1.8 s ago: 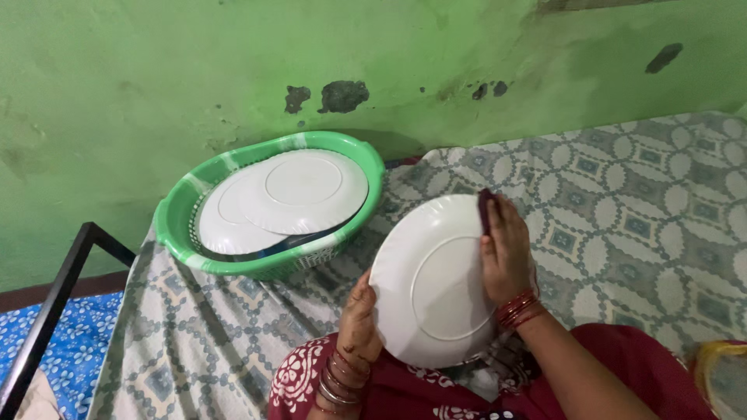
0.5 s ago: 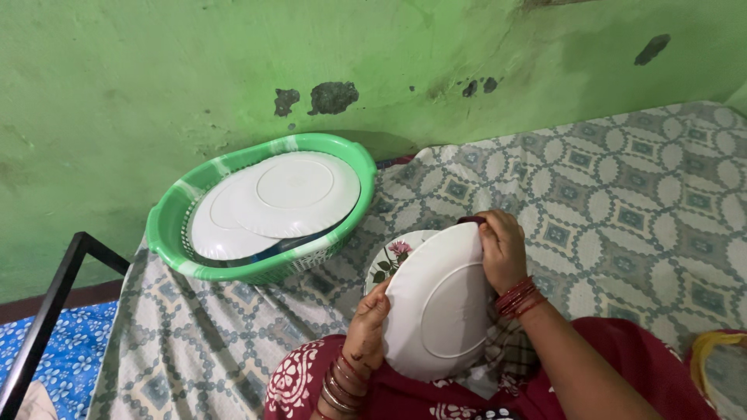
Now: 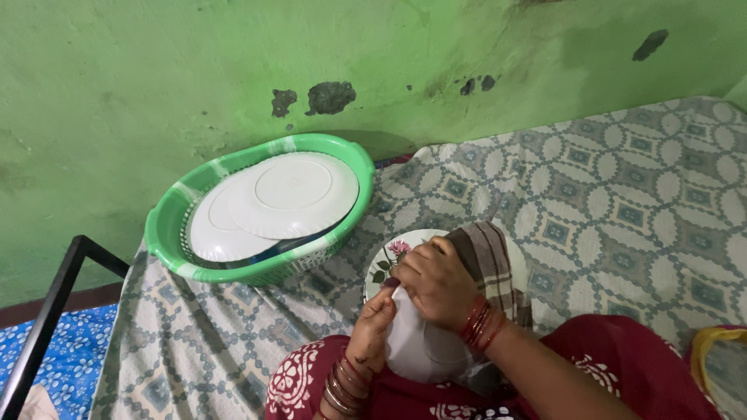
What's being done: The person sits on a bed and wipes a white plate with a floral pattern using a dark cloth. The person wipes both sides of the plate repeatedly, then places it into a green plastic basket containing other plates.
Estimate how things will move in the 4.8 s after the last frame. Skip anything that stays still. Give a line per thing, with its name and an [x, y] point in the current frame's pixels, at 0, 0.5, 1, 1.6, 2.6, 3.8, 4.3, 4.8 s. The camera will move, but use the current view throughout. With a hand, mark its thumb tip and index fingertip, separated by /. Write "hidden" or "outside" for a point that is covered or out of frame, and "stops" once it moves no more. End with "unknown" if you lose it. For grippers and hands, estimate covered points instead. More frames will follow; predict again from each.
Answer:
white plate with pink roses: [430, 322] [436, 300] [432, 288] [424, 273] [420, 246] [421, 269] [429, 272] [439, 283]
dark maroon checked cloth: [484, 268] [501, 323] [490, 328] [480, 333] [483, 332] [470, 296] [447, 289] [476, 286]
left hand: [393, 296]/[405, 283] [380, 293]/[395, 276] [365, 289]/[378, 272] [355, 285]/[364, 265] [334, 284]/[367, 267] [334, 292]/[373, 275] [337, 291]/[374, 269] [351, 288]/[391, 281]
right hand: [407, 277]/[399, 273] [484, 217]/[473, 215] [502, 241]/[488, 234] [495, 259]/[479, 259] [503, 232]/[483, 235] [448, 244]/[461, 213] [378, 304]/[362, 275] [419, 261]/[412, 230]

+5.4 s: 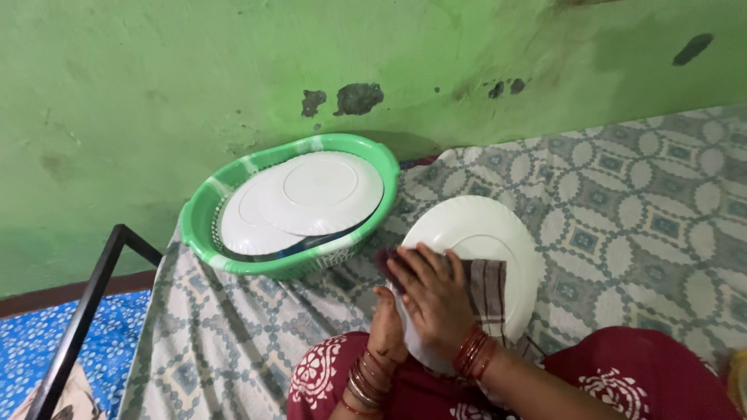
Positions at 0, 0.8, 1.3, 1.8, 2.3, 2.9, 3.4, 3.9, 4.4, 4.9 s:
white plate with pink roses: [465, 282] [459, 290] [417, 242] [411, 245] [460, 288] [464, 297] [460, 297] [448, 273] [450, 291] [452, 283]
dark maroon checked cloth: [473, 294] [492, 284] [466, 328] [487, 300] [517, 279] [518, 286] [493, 287] [463, 306] [509, 289] [496, 284]
left hand: [371, 288]/[406, 270] [373, 285]/[414, 276] [326, 283]/[360, 268] [318, 282]/[351, 255] [372, 281]/[408, 276] [376, 286]/[411, 285] [373, 285]/[409, 277] [345, 291]/[387, 273] [387, 299]/[412, 302] [373, 287]/[411, 286]
right hand: [407, 295]/[395, 259] [430, 272]/[423, 238] [389, 361]/[382, 320] [474, 259]/[479, 225] [461, 265]/[468, 222] [465, 239]/[464, 208] [425, 280]/[417, 244] [393, 322]/[381, 288] [471, 232]/[475, 202] [442, 255]/[447, 219]

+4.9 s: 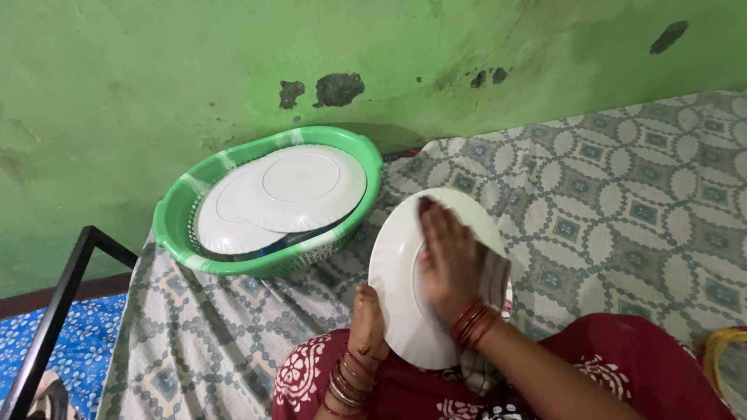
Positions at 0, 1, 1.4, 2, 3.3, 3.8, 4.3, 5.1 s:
white plate with pink roses: [438, 278] [395, 243] [442, 289] [449, 299] [418, 266] [451, 290] [403, 259] [425, 257]
dark maroon checked cloth: [481, 278] [482, 315] [508, 277] [510, 276] [470, 295] [499, 271] [457, 306] [477, 328]
left hand: [357, 284]/[397, 281] [304, 278]/[337, 251] [366, 276]/[396, 285] [381, 290]/[394, 312] [328, 276]/[360, 262] [374, 293]/[385, 312] [312, 282]/[354, 265] [324, 288]/[367, 273]
right hand: [426, 249]/[430, 213] [469, 243]/[469, 209] [462, 243]/[463, 203] [448, 235]/[435, 213] [396, 300]/[392, 259] [438, 234]/[428, 200] [390, 311]/[386, 273] [513, 227]/[498, 222]

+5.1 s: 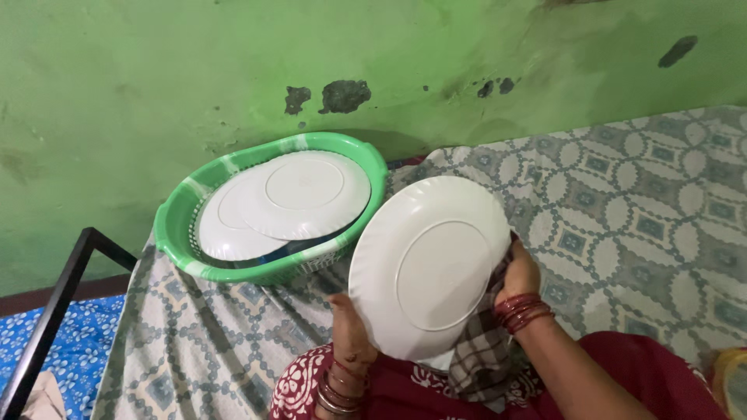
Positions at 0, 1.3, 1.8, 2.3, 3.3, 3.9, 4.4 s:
white plate with pink roses: [430, 267] [419, 278] [451, 301] [416, 277] [451, 302] [444, 286] [449, 299]
dark maroon checked cloth: [481, 341] [449, 292] [455, 293] [456, 299] [456, 285] [427, 302] [462, 286]
left hand: [326, 298]/[370, 283] [339, 287]/[360, 267] [371, 292]/[386, 273] [336, 290]/[361, 263] [371, 292]/[392, 269] [361, 300]/[378, 269] [368, 305]/[391, 275]
right hand: [520, 239]/[504, 233] [420, 303]/[422, 272] [408, 277]/[412, 233] [419, 318]/[431, 276] [407, 296]/[415, 249] [375, 332]/[370, 291] [413, 277]/[416, 231]

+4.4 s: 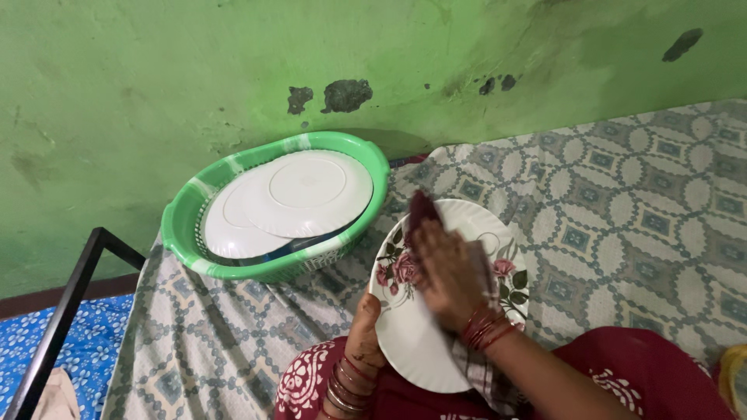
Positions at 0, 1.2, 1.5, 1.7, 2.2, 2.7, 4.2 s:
white plate with pink roses: [448, 295] [447, 295] [447, 298] [428, 288] [396, 262] [402, 264] [403, 257]
dark maroon checked cloth: [461, 282] [466, 295] [465, 297] [490, 285] [430, 326] [465, 307] [440, 305]
left hand: [369, 301]/[392, 272] [374, 291]/[392, 268] [370, 293]/[391, 269] [354, 292]/[382, 264] [324, 287]/[349, 262] [321, 288]/[354, 260] [362, 283]/[372, 263]
right hand: [413, 274]/[415, 229] [424, 259]/[420, 222] [424, 254]/[426, 213] [464, 248]/[458, 210] [401, 350]/[398, 332] [469, 326]/[438, 316] [431, 334]/[417, 314]

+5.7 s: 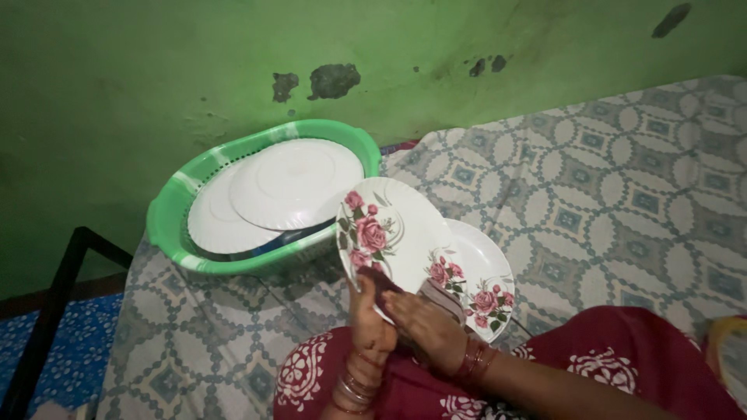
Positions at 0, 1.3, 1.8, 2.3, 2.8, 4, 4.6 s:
white plate with pink roses: [400, 253] [433, 267] [439, 274] [454, 292] [465, 305] [455, 305] [454, 303]
dark maroon checked cloth: [424, 303] [488, 277] [483, 272] [444, 272] [460, 256] [511, 289] [518, 292]
left hand: [364, 276]/[372, 268] [365, 281]/[392, 258] [369, 284]/[396, 264] [395, 288]/[399, 262] [404, 292]/[412, 270] stops
right hand: [406, 326]/[388, 305] [453, 264]/[456, 222] [449, 261]/[445, 221] [406, 301]/[392, 269] [425, 273]/[405, 249] [472, 213]/[466, 210] [483, 209]/[483, 207]

